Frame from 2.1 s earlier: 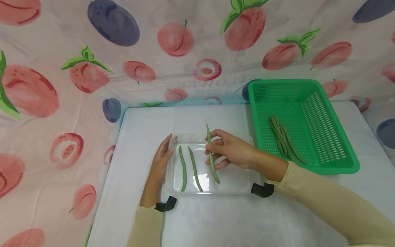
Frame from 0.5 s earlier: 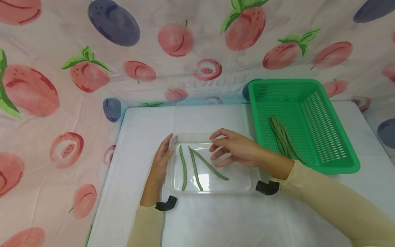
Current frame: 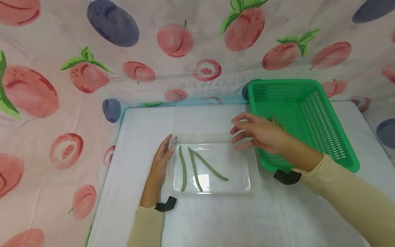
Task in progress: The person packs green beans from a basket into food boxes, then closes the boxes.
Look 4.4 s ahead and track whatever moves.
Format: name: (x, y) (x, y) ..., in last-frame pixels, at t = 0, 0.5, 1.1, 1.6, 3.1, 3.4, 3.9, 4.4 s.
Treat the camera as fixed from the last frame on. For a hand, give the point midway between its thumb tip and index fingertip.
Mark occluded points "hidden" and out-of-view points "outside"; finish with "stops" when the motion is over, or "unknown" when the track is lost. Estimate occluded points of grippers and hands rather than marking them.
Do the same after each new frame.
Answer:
right hand: (234, 124) (261, 106) (280, 107) (283, 116) (280, 125) (282, 129) (285, 132) (280, 123)

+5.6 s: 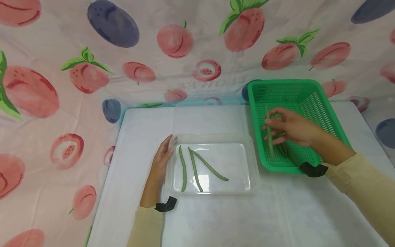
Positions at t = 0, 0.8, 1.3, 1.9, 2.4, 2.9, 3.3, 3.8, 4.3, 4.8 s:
green bean: (270, 134) (254, 140) (247, 146) (239, 148) (232, 151) (228, 153) (225, 155) (223, 158) (212, 165) (212, 165)
right hand: (267, 120) (252, 131) (244, 132) (237, 135) (231, 139) (227, 141) (224, 142) (221, 145) (221, 145) (230, 137)

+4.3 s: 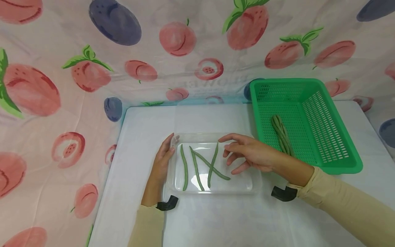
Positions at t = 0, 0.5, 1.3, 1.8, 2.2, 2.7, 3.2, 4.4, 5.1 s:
right hand: (223, 144) (232, 136) (266, 109) (280, 102) (283, 104) (280, 111) (278, 115) (279, 120) (282, 133)

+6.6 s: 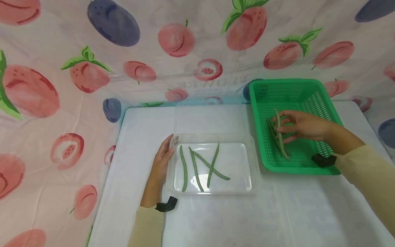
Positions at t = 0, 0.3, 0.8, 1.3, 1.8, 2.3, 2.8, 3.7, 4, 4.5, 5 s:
green bean: (280, 134) (276, 133) (266, 133) (258, 139) (249, 144) (242, 148) (236, 151) (234, 153) (233, 154) (204, 162) (204, 162)
right hand: (275, 125) (271, 124) (266, 123) (257, 125) (249, 131) (241, 135) (234, 138) (231, 140) (230, 141) (232, 142) (244, 129)

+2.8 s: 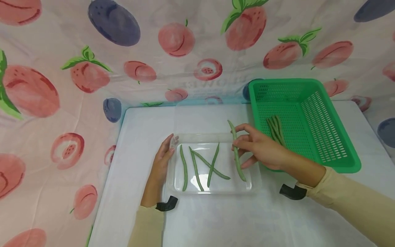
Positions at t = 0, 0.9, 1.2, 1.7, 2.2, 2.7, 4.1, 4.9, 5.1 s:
green bean: (236, 151) (234, 153) (233, 154) (204, 161) stops
right hand: (234, 138) (231, 139) (230, 141) (232, 142) (243, 128) (269, 105) (279, 114) (271, 125) (272, 126)

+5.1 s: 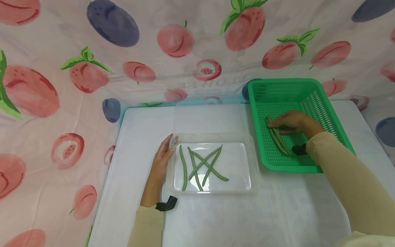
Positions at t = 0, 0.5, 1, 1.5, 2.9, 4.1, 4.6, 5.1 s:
green bean: (278, 136) (279, 136) (281, 135) (286, 133) (275, 130) (252, 146) (241, 150) (232, 153)
right hand: (271, 125) (272, 127) (277, 126) (283, 118) (271, 117) (249, 131) (238, 135) (229, 139)

